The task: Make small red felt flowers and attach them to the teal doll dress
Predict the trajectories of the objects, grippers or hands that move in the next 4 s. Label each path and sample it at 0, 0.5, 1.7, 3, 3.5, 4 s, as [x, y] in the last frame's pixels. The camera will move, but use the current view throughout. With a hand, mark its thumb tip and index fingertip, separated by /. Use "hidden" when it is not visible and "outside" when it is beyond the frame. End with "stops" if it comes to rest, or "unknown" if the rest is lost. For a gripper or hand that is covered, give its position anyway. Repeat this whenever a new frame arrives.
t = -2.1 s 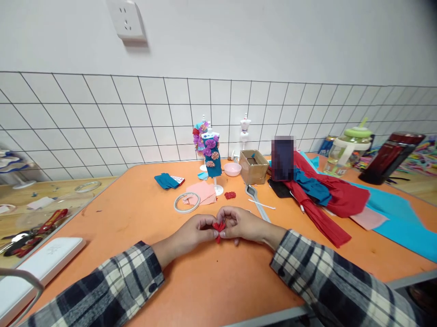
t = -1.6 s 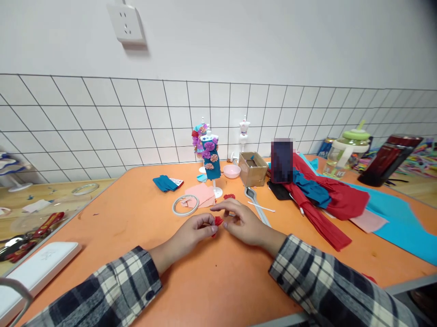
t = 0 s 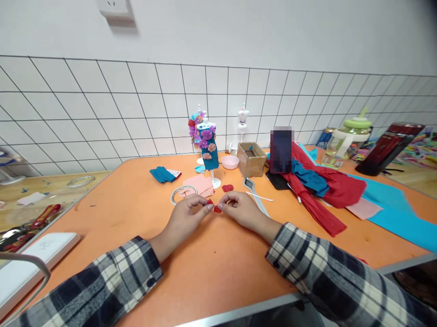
small red felt piece: [214, 207] [218, 214] [215, 210] [210, 211] [205, 200] [207, 201]
left hand: [213, 206]/[211, 210] [216, 214]/[215, 215] [213, 207]/[213, 215] [211, 213]/[214, 211] [202, 203]/[204, 208] [205, 203]/[206, 209]
right hand: [219, 206]/[220, 208] [218, 209]/[220, 212] [219, 210]/[214, 209] [217, 212]/[214, 212] [245, 206]/[241, 206] [247, 207]/[242, 210]

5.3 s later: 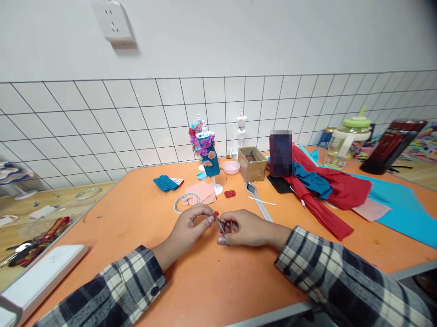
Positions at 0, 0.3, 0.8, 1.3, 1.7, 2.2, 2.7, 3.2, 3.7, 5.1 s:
left hand: [214, 217]/[214, 221] [212, 217]/[213, 222] [213, 219]/[212, 222] [213, 220]/[211, 225] [214, 220]/[212, 225] [214, 220]/[212, 226] [214, 220]/[212, 224] [213, 218]/[211, 223] [215, 221]/[212, 225] [212, 222]/[208, 229]
right hand: [217, 244]/[224, 236] [219, 242]/[226, 237] [223, 240]/[224, 239] [222, 243]/[226, 241] [222, 243]/[225, 242] [222, 243]/[224, 243] [220, 243]/[225, 244] [221, 241]/[222, 240] [219, 243]/[223, 241] [224, 248]/[221, 247]

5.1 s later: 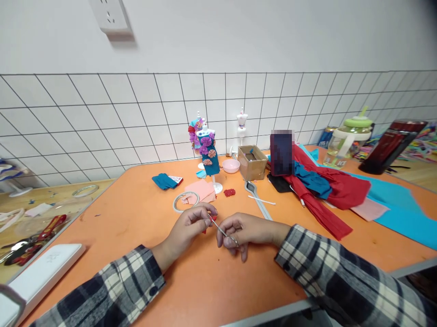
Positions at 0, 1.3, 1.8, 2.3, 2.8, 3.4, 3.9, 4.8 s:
small red felt piece: [210, 216] [203, 230] [203, 231] [206, 229] [209, 210] [218, 225] [219, 209] [216, 218]
small metal scissors: [221, 231] [223, 232] [224, 235] [224, 228] [234, 214] [235, 219] [235, 219] hidden
left hand: [212, 222]/[207, 229] [212, 226]/[208, 229] [211, 227]/[206, 231] [213, 225]/[212, 228] [208, 207]/[212, 208] [220, 220]/[219, 232] [214, 215]/[219, 207] [219, 221]/[221, 221]
right hand: [224, 248]/[221, 247] [224, 248]/[227, 246] [226, 249]/[224, 249] [223, 242]/[220, 236] [237, 228]/[237, 215] [218, 226]/[218, 222] [223, 205]/[225, 207] [218, 221]/[213, 219]

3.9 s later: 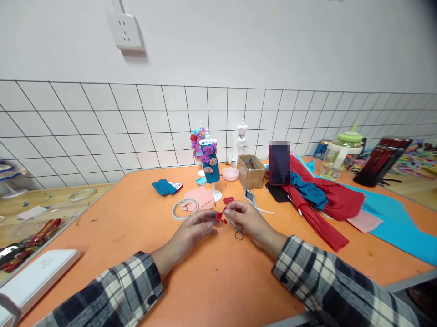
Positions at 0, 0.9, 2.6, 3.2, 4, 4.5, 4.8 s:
small red felt piece: [219, 216] [216, 225] [211, 215] [208, 210] [215, 223] stops
small metal scissors: [236, 230] hidden [232, 220] [226, 216] [224, 230] stops
left hand: [214, 222]/[220, 215] [219, 229]/[221, 229] [214, 217]/[213, 220] [210, 214]/[209, 215] [217, 226]/[215, 228] stops
right hand: [223, 213]/[225, 215] [218, 229]/[213, 226] [241, 226]/[235, 226] [221, 232]/[223, 230] [218, 250]/[224, 240] stops

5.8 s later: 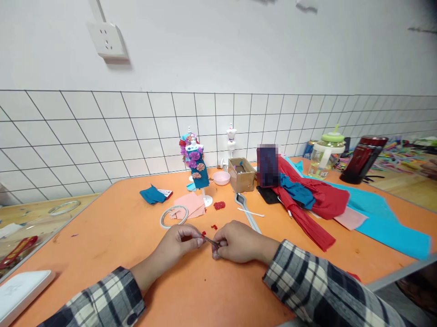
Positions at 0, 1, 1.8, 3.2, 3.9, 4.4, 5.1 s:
small red felt piece: [203, 235] [199, 225] [205, 237] [210, 241] [207, 235] [210, 237] [207, 232]
small metal scissors: [213, 242] [224, 223] hidden [218, 223] hidden hidden hidden
left hand: [205, 241]/[201, 248] [202, 227]/[198, 230] [207, 240]/[206, 246] [204, 238]/[208, 243] [203, 232]/[205, 238] [203, 235]/[206, 240] [202, 230]/[203, 236]
right hand: [215, 258]/[215, 258] [225, 239]/[225, 225] [207, 236]/[207, 237] [213, 239]/[214, 241] [211, 235]/[213, 238] [215, 236]/[214, 237] [207, 239]/[209, 240]

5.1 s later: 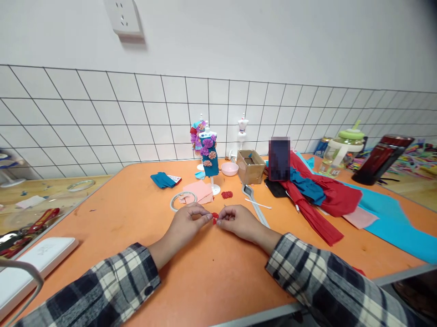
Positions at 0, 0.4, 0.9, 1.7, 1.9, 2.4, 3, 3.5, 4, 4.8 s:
small red felt piece: [215, 217] [216, 217] [218, 228] [216, 230] [216, 229] [215, 229] [216, 230] [215, 228] [214, 228] [215, 207]
left hand: [212, 214]/[212, 220] [215, 220]/[214, 223] [213, 229]/[213, 233] [212, 224]/[217, 228] [212, 225]/[215, 229] [212, 224]/[215, 226] [208, 227]/[213, 231] [207, 227]/[211, 229] [207, 227]/[210, 230] [211, 210]/[211, 205]
right hand: [216, 223]/[217, 224] [221, 222]/[219, 224] [223, 223]/[220, 219] [222, 227]/[220, 230] [221, 227]/[220, 229] [222, 225]/[220, 227] [223, 225]/[219, 227] [221, 223]/[219, 222] [219, 225]/[218, 229] [212, 204]/[213, 207]

